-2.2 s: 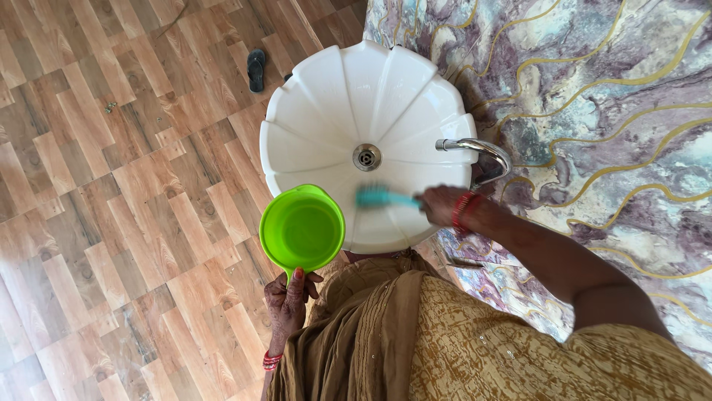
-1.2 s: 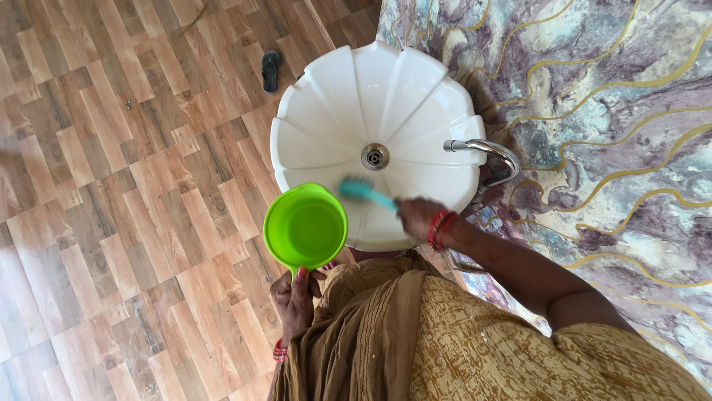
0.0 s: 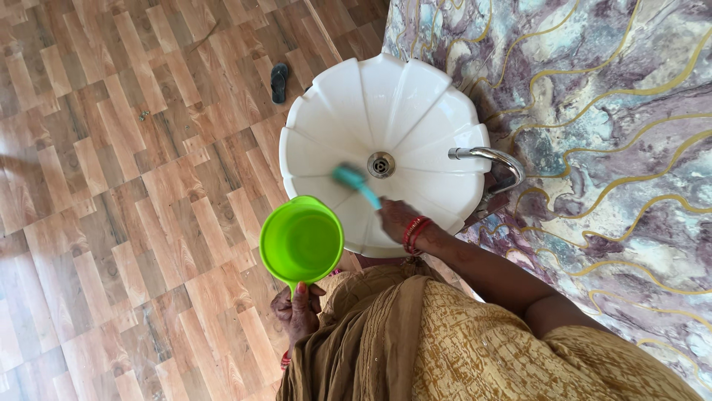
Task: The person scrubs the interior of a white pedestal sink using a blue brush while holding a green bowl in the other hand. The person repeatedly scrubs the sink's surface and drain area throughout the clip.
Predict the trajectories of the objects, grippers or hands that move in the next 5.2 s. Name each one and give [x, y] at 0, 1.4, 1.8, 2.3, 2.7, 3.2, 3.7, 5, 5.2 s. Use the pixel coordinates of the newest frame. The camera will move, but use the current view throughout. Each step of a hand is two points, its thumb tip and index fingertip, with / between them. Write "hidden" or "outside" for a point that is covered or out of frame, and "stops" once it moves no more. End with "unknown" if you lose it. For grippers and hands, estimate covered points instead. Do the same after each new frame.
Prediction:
green plastic bowl with handle: [301, 242] [306, 234] [306, 235] [308, 235] [308, 233] [307, 233] [307, 231] [313, 230] [313, 229]
blue scrub brush: [360, 186] [333, 156] [335, 129] [342, 132] [367, 160] [382, 148] [384, 156] [434, 142] [408, 154]
left hand: [298, 284]/[316, 292] [296, 274]/[319, 283] [296, 273]/[318, 287] [299, 271]/[319, 286] stops
right hand: [376, 210]/[380, 210] [353, 182]/[352, 180] [365, 162]/[362, 157] [372, 162]/[366, 147] [391, 184]/[387, 171] [405, 177]/[404, 162] [404, 182]/[406, 172] [439, 192]/[453, 162] [417, 198]/[427, 176]

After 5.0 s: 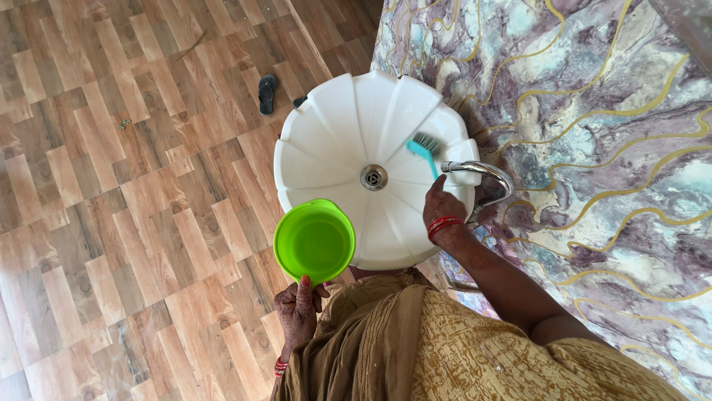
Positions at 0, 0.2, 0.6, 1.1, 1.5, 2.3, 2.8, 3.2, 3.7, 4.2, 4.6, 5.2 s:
green plastic bowl with handle: [314, 242] [314, 242] [314, 241] [314, 240] [313, 239] [313, 236] [313, 237] [313, 237] [305, 246] [276, 264] [276, 266] [308, 246]
blue scrub brush: [428, 156] [403, 167] [406, 186] [413, 196] [456, 203] [401, 187] [391, 190] [398, 224] [368, 232] [345, 217] [319, 209] [360, 188]
left hand: [304, 277]/[323, 294] [302, 277]/[322, 294] [305, 276]/[323, 294] [303, 275]/[324, 291] [302, 274]/[323, 291] [305, 271]/[324, 288] [303, 271]/[322, 287] [301, 271]/[321, 287] [292, 285]/[311, 299] [272, 311]/[293, 322] [271, 310]/[293, 319] [300, 284]/[315, 301]
right hand: [434, 204]/[447, 175] [412, 209]/[422, 188] [424, 217]/[429, 201] [432, 219]/[439, 208] [489, 220]/[492, 224] [433, 202]/[434, 197] [432, 204]/[424, 199] [431, 226]/[430, 229] [406, 244]/[399, 238] [379, 238]/[371, 228] [355, 234]/[349, 225] [372, 211]/[375, 215]

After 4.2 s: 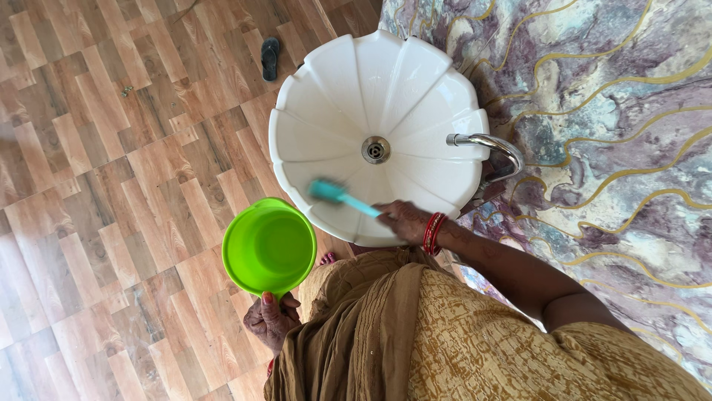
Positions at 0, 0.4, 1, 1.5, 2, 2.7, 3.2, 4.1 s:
green plastic bowl with handle: [269, 247] [269, 248] [303, 228] stops
blue scrub brush: [343, 197] [315, 189] [359, 166] [363, 153] [370, 152] [365, 129] [373, 133] [361, 140]
left hand: [264, 296]/[287, 305] [263, 294]/[287, 302] [294, 267]/[310, 284] stops
right hand: [378, 220]/[370, 208] [353, 215]/[347, 206] [372, 190]/[375, 195] [374, 182]/[377, 183] [398, 175]/[395, 168] [392, 168]/[391, 142] [393, 166]/[396, 145] [390, 171]/[386, 148]

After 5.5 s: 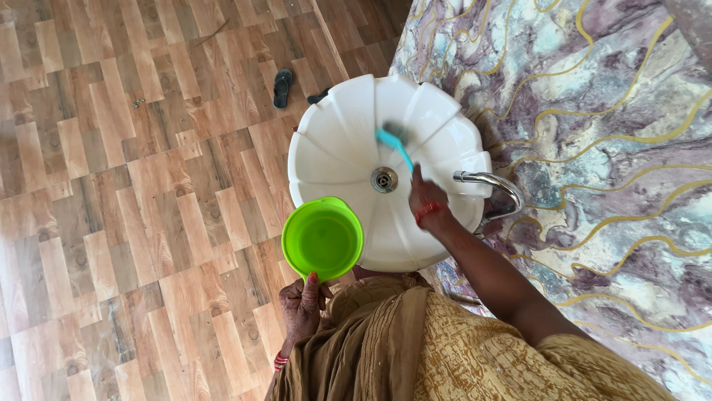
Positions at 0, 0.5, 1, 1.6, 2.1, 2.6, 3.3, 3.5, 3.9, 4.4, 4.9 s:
green plastic bowl with handle: [323, 239] [326, 237] [316, 237] [308, 244] [299, 241] [299, 239] [307, 237] [304, 237] [299, 237] [302, 233] [304, 231]
blue scrub brush: [399, 146] [404, 160] [410, 179] [436, 157] [438, 181] [424, 207] [423, 205] [460, 214] [441, 207] [430, 210] [416, 205]
left hand: [312, 275]/[326, 292] [313, 275]/[330, 289] [303, 285]/[324, 287] [289, 284]/[313, 294] [285, 294]/[312, 294] [282, 286]/[305, 293] [291, 287]/[305, 300] [285, 287]/[300, 302] [281, 283]/[295, 299] [279, 283]/[290, 298] [281, 275]/[294, 290]
right hand: [414, 183]/[420, 164] [418, 197]/[426, 177] [419, 219]/[430, 198] [428, 211]/[448, 188] [431, 224]/[450, 202] [430, 242]/[443, 220] [445, 224]/[452, 223] [482, 231]/[486, 225] [468, 224]/[474, 221] [459, 224]/[465, 223] [447, 221]/[451, 218]

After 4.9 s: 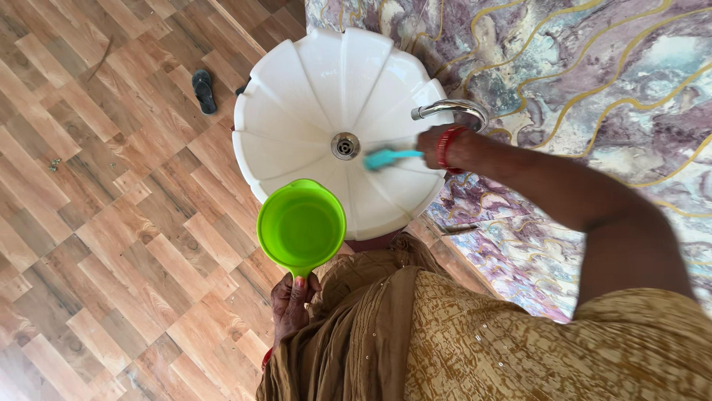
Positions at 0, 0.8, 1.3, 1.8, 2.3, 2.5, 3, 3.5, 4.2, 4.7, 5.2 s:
green plastic bowl with handle: [301, 225] [310, 226] [315, 223] [314, 224] [317, 222] [318, 221] [317, 221] [322, 220] [301, 254] [302, 266] [307, 264]
blue scrub brush: [395, 156] [401, 187] [408, 199] [395, 199] [387, 198] [383, 176] [376, 169] [378, 176] [376, 162] [365, 165] [360, 175]
left hand: [298, 275]/[316, 284] [316, 280]/[332, 284] [317, 271]/[332, 284] [308, 271]/[326, 281] [311, 270]/[330, 276] [311, 267]/[331, 275] [308, 267]/[329, 273] [315, 267]/[336, 272] [309, 307]/[329, 310] [312, 318]/[333, 319] [319, 315]/[341, 319]
right hand: [431, 160]/[432, 156] [436, 181]/[430, 179] [446, 192]/[435, 190] [436, 191]/[421, 186] [429, 193]/[415, 185] [416, 180]/[410, 175] [408, 181]/[402, 175] [409, 183]/[407, 180] [400, 178]/[404, 177] [389, 183]/[388, 178] [385, 189]/[384, 184]

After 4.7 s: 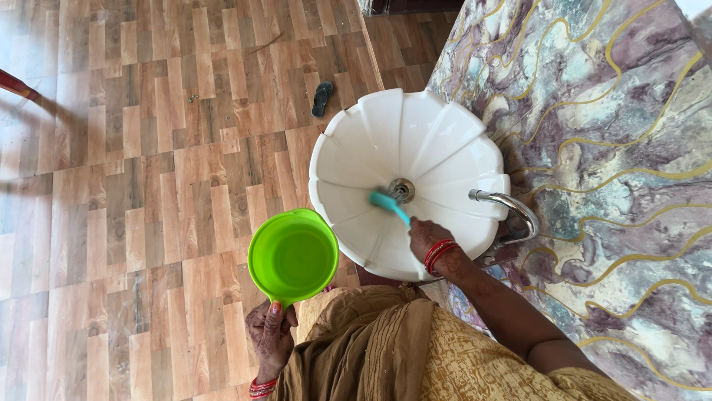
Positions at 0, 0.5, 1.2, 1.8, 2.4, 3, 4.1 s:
green plastic bowl with handle: [293, 256] [297, 257] [300, 258] [321, 249] [328, 245] [329, 243] [334, 240]
blue scrub brush: [395, 207] [386, 213] [358, 210] [401, 202] [371, 190] [344, 174] [362, 170]
left hand: [274, 303]/[291, 316] [281, 304]/[298, 321] [283, 305]/[299, 322] [302, 293]/[312, 305] [309, 286]/[322, 303] [313, 284]/[326, 301] [319, 281]/[332, 299]
right hand: [407, 233]/[410, 229] [400, 235]/[403, 232] [384, 238]/[385, 226] [401, 229]/[408, 221] [377, 223]/[381, 222] [363, 212]/[359, 208] [379, 204]/[380, 198]

